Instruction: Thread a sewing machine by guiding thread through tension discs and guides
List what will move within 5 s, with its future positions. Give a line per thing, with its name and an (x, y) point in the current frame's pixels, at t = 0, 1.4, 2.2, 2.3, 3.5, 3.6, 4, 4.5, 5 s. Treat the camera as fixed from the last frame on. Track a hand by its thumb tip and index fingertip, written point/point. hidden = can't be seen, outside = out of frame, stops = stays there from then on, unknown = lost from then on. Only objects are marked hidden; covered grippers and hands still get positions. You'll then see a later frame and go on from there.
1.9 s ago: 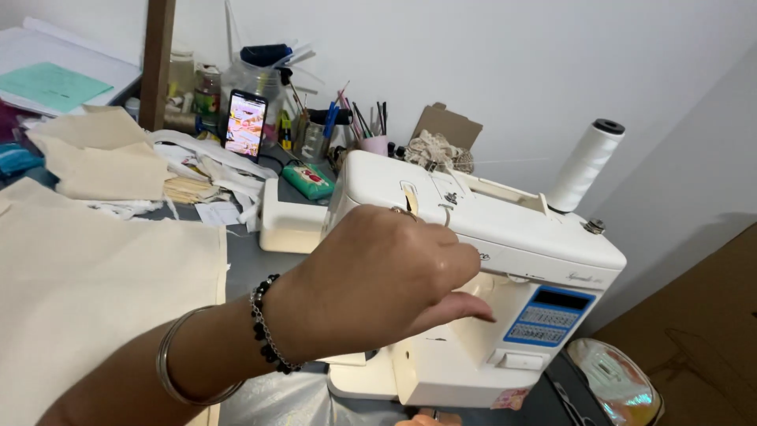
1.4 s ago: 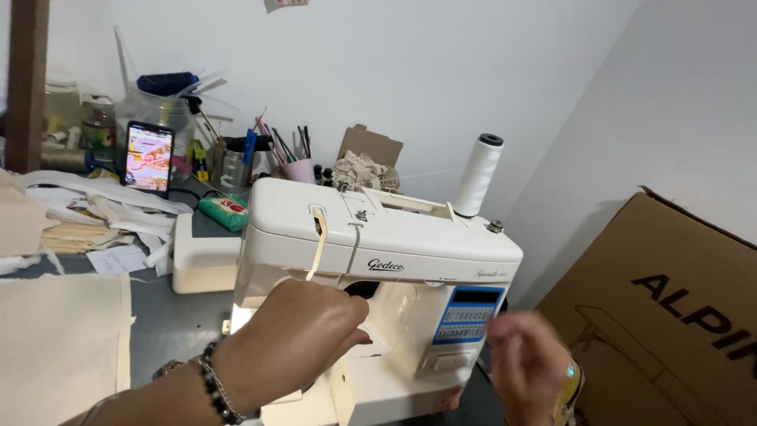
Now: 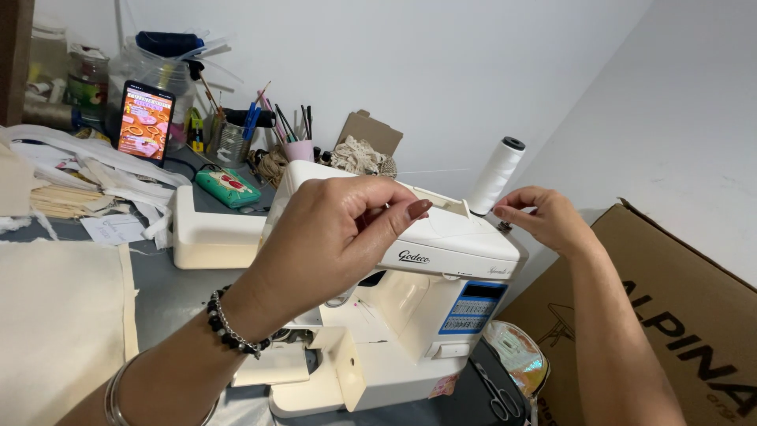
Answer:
white sewing thread: (455, 211) (442, 198) hidden hidden (446, 202) (446, 200) (426, 199) (433, 196) (558, 286)
right hand: (498, 208)/(498, 216) (518, 221)/(505, 223) unknown

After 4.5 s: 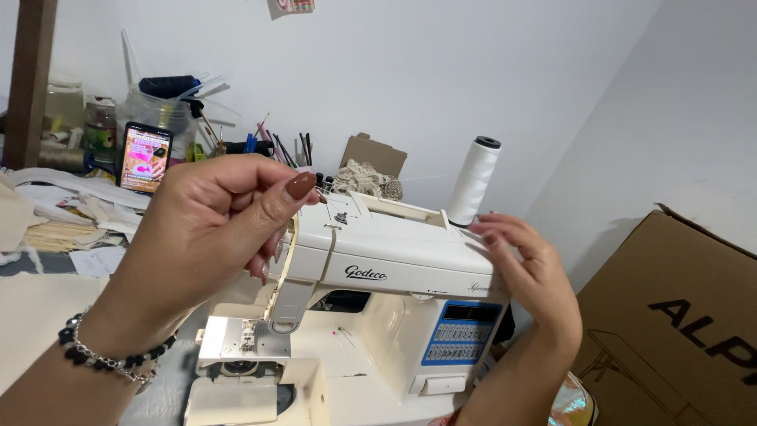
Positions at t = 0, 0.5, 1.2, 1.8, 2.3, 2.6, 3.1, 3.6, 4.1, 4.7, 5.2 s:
white sewing thread: (390, 207) (521, 313) (419, 184) (414, 270) (426, 263) (421, 277) (412, 269) (416, 283) (417, 267) (422, 277) (465, 263)
left hand: (303, 185)/(318, 206) (301, 187)/(322, 204) (287, 232)/(286, 187) (382, 300)/(383, 344) (364, 288)/(371, 303) (361, 304)/(380, 313) (351, 311)/(374, 328) (353, 312)/(379, 328) (355, 308)/(378, 323) (379, 307)/(405, 320) (394, 298)/(421, 308)
right hand: (495, 233)/(473, 234) (652, 353)/(631, 357) outside/(621, 425) (500, 228)/(498, 230) (501, 241)/(508, 239) (505, 253)/(512, 247) (488, 233)/(492, 231) (512, 249)/(513, 247) (489, 230)/(495, 231) (503, 245)/(505, 244) (521, 225)/(516, 228)

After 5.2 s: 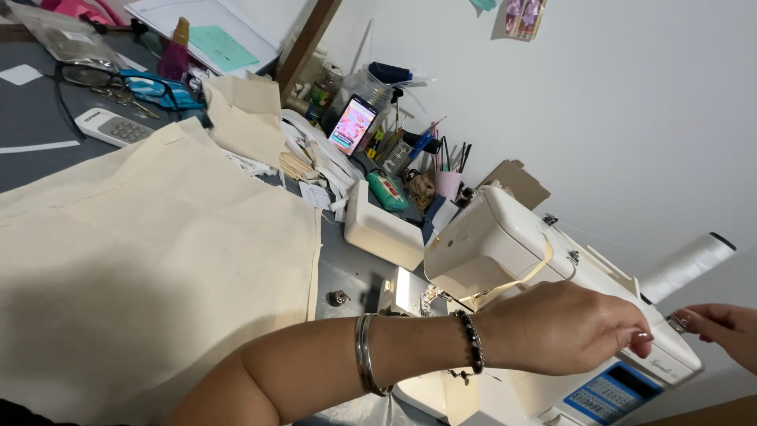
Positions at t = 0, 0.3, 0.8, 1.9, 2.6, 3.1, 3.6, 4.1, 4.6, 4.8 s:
white sewing thread: (662, 328) (670, 333) (658, 320) (680, 331) (687, 336) (674, 331) (616, 247) stops
left hand: (627, 332)/(638, 350) (631, 336)/(642, 355) (630, 334)/(647, 349) (656, 347)/(667, 359) (651, 351)/(661, 366) (638, 342)/(651, 349) (645, 366)/(648, 351) (639, 382)/(650, 344) stops
right hand: (682, 311)/(672, 311) (693, 331)/(689, 323) (668, 304)/(666, 309) (685, 314)/(675, 307) (725, 317)/(684, 317) (720, 315)/(678, 313) (710, 322)/(680, 309) (694, 320)/(679, 317) (700, 322)/(695, 325) (694, 320)/(684, 319)

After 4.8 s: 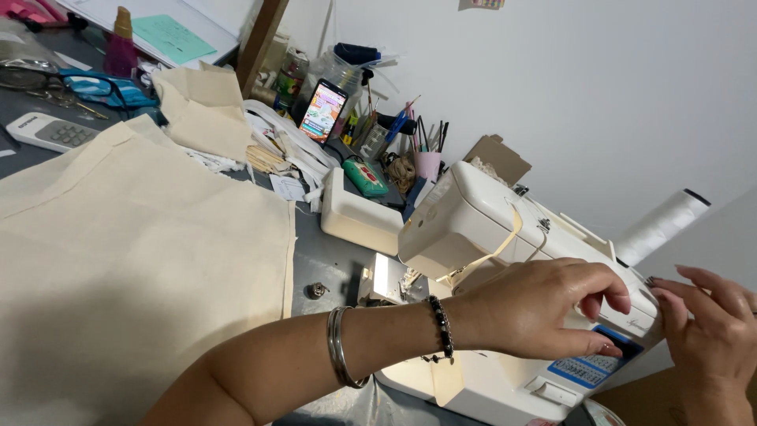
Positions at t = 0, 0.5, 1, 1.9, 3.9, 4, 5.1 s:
left hand: (612, 352)/(619, 311) (609, 351)/(616, 310) (617, 364)/(626, 320) (619, 370)/(629, 322) (612, 360)/(643, 309) (649, 386)/(661, 343) (647, 413)/(646, 377)

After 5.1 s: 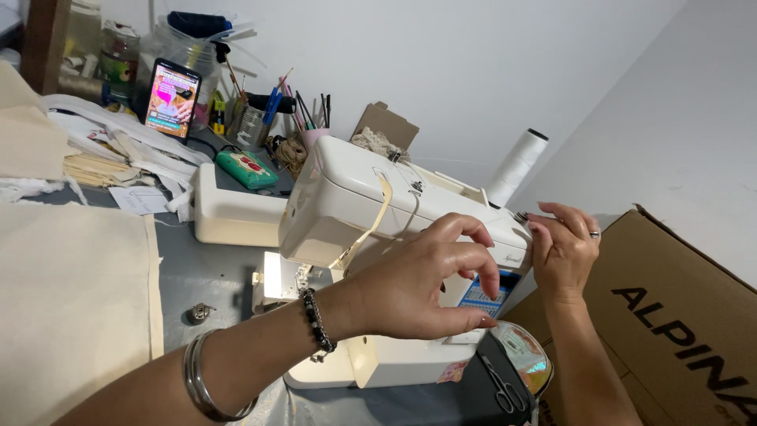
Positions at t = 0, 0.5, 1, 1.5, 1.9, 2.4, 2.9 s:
left hand: (491, 327)/(487, 297) (490, 331)/(486, 305) (488, 334)/(483, 311) (486, 340)/(480, 317) (490, 343)/(483, 320) stops

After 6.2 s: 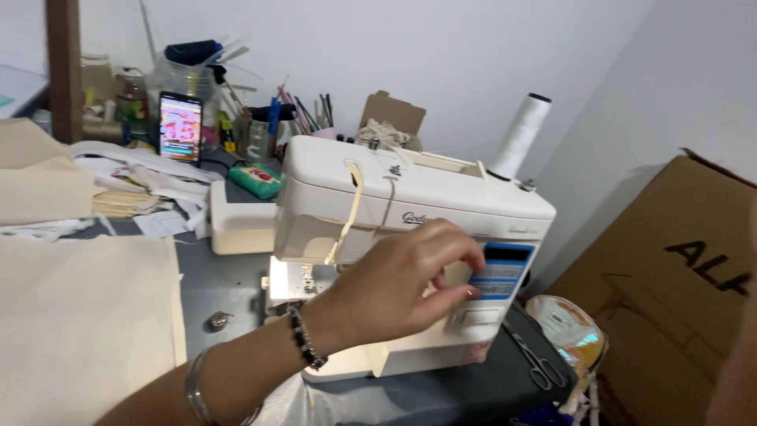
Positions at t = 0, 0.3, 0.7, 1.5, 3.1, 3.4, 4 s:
white sewing thread: hidden hidden (427, 190) (506, 204) hidden hidden (450, 147)
left hand: (472, 293)/(476, 274) (452, 254)/(456, 223) (375, 218)/(382, 235) (495, 225)/(468, 238) (344, 324)/(334, 319) (476, 271)/(472, 235) (489, 291)/(465, 242)
right hand: outside/(742, 58) (551, 181)/(567, 151) (549, 185)/(528, 177) (543, 187)/(527, 185) unknown

